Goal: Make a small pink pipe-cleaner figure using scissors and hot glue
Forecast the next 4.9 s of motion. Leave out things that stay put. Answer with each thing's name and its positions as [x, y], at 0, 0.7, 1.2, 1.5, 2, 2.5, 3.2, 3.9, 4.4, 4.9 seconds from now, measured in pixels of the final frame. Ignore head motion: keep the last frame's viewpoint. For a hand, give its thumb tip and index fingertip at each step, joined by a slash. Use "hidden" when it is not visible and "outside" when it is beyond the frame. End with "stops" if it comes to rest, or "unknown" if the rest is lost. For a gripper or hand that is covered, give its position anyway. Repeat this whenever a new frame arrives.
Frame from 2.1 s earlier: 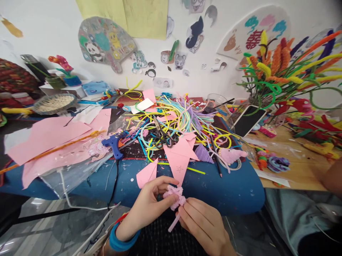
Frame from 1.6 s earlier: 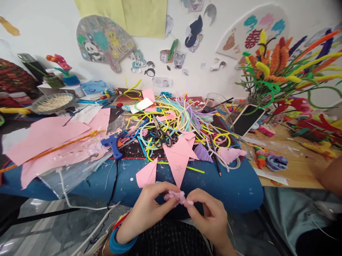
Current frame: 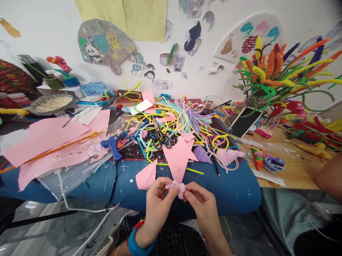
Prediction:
pink pipe-cleaner star: [178, 189] [182, 194] [180, 197] [179, 194] [176, 189] [177, 189] [176, 195] [172, 184] [165, 188] [168, 209]
left hand: [178, 186]/[173, 186] [183, 191]/[183, 186] [181, 190]/[183, 190] [181, 189]/[179, 187] [177, 185]/[177, 184] [172, 190]/[179, 190] [178, 192]/[177, 195] [168, 182]/[166, 181] [161, 188]/[164, 188] [157, 210]/[167, 214]
right hand: [185, 191]/[183, 193] [184, 189]/[185, 194] [182, 190]/[183, 194] [182, 189]/[181, 191] [187, 192]/[183, 195] [183, 192]/[180, 194] [181, 191]/[180, 196] [173, 187]/[172, 179] [167, 189]/[161, 179] [163, 204]/[160, 195]

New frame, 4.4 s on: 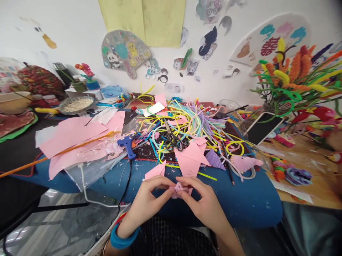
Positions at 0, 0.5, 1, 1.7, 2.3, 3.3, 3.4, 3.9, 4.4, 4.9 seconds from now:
pink pipe-cleaner star: [179, 190] [182, 211] [177, 197] [169, 195] [158, 185] [111, 162] [114, 162] [131, 158] [141, 160] [142, 161]
blue hot glue gun: [127, 144] [127, 144] [127, 144] [127, 144] [127, 144] [128, 140] [134, 137] [177, 164] [169, 176] [170, 177]
clear plastic bag of pink bits: [112, 147] [112, 147] [112, 147] [112, 147] [112, 147] [106, 146] [108, 142] [125, 141] stops
left hand: [175, 189]/[178, 189] [171, 211]/[181, 216] [171, 194]/[172, 192] [168, 194]/[169, 191] [154, 185]/[153, 182] [107, 165]/[103, 165] [109, 164]/[106, 164] [125, 161]/[122, 159] [135, 167]/[134, 163] [137, 167]/[135, 164]
right hand: [181, 191]/[175, 181] [178, 205]/[174, 196] [179, 194]/[176, 185] [173, 191]/[169, 190] [166, 160]/[158, 160] [127, 149]/[132, 145] [133, 148]/[135, 145] [176, 167]/[164, 173] [164, 186]/[156, 187] [164, 184]/[157, 188]

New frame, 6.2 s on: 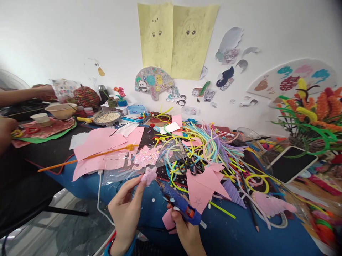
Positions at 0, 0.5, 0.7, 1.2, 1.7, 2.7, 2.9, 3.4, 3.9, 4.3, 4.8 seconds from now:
pink pipe-cleaner star: [149, 176] [150, 183] [155, 186] [162, 194] [169, 206] [175, 212] [176, 214] [179, 208] [177, 211] [179, 215] [180, 209]
blue hot glue gun: [181, 203] [146, 156] [145, 158] stops
left hand: [144, 181]/[140, 177] [141, 184]/[138, 180] [148, 185]/[148, 181] [157, 187]/[159, 182] [168, 195]/[168, 192] [173, 208]/[171, 206] [172, 212]/[172, 209] [175, 208]/[173, 201] [174, 208]/[171, 199] [183, 224]/[183, 210] [186, 211]/[184, 218]
right hand: [173, 210]/[170, 211] [144, 160]/[151, 155] [146, 165]/[152, 158] [169, 173]/[160, 179] [172, 196]/[170, 197] [179, 212]/[177, 212] [181, 212]/[179, 214] [180, 215]/[184, 202] [178, 217]/[178, 208] [187, 222]/[183, 215] [246, 200]/[240, 191]

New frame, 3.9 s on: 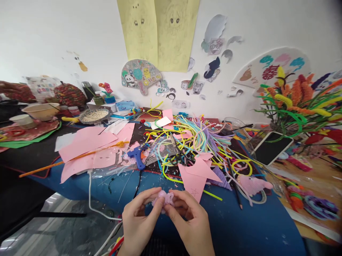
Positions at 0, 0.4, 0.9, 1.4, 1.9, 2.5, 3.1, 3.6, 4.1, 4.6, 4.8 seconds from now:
pink pipe-cleaner star: [165, 200] [168, 202] [169, 197] [172, 188] [172, 196] [177, 195] [180, 200] [180, 203] [177, 202] [178, 205] [179, 205]
left hand: [162, 197]/[160, 189] [171, 210]/[172, 198] [174, 198]/[174, 205] [169, 189]/[175, 185] [172, 194]/[173, 185] [178, 195]/[174, 184] [177, 196]/[179, 197] [178, 203]/[180, 205] [180, 200]/[180, 200] stops
right hand: [166, 204]/[167, 196] [174, 208]/[171, 202] [230, 183]/[226, 176] [227, 173]/[228, 172] [232, 175]/[230, 177] [180, 206]/[179, 200] [193, 205]/[187, 190] [191, 205]/[185, 199] [186, 206]/[181, 196] [184, 205]/[179, 203] [186, 204]/[181, 206]

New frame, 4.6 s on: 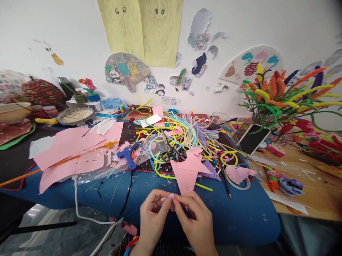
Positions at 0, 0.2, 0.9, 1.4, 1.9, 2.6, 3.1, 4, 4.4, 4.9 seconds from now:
pink pipe-cleaner star: [171, 201] [172, 201] [177, 207] [176, 199] [177, 202] [179, 200] [179, 199] [184, 199] stops
short pink pipe cleaner: hidden hidden hidden [190, 204] [190, 206] [192, 207] [193, 204] [198, 203] hidden hidden
left hand: [171, 196]/[170, 198] [172, 198]/[172, 197] [180, 202]/[178, 201] [177, 196]/[176, 195] [177, 198]/[176, 200] [178, 194]/[178, 197] [179, 197]/[180, 194] [184, 196]/[183, 195] [184, 194]/[183, 194] [182, 193]/[183, 194]
right hand: [177, 200]/[172, 200] [179, 200]/[174, 202] [186, 202]/[182, 206] [184, 199]/[180, 202] [183, 200]/[179, 203] [185, 198]/[181, 200] [186, 196]/[183, 199] [192, 197]/[188, 199] stops

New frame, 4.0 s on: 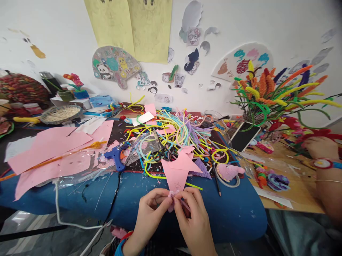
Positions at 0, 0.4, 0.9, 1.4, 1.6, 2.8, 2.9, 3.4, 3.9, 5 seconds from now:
pink pipe-cleaner star: [172, 201] [172, 199] [171, 199] [171, 195] [171, 194] [170, 200] [169, 201] [170, 208] [162, 199] [168, 202]
short pink pipe cleaner: [184, 205] hidden hidden hidden hidden hidden hidden [204, 233] hidden hidden
left hand: [172, 197]/[171, 196] [172, 195]/[171, 195] [170, 194]/[171, 195] [173, 196]/[173, 191] [170, 193]/[169, 189] [173, 200]/[175, 199] [173, 201]/[174, 200] [175, 203]/[174, 210] [165, 193]/[167, 197] [171, 202]/[168, 190]
right hand: [180, 198]/[175, 200] [181, 197]/[176, 199] [180, 199]/[174, 200] [181, 198]/[176, 199] [179, 197]/[174, 197] [178, 196]/[177, 199] [178, 196]/[176, 198] [175, 198]/[179, 203] [174, 203]/[168, 202] [185, 209]/[173, 201]

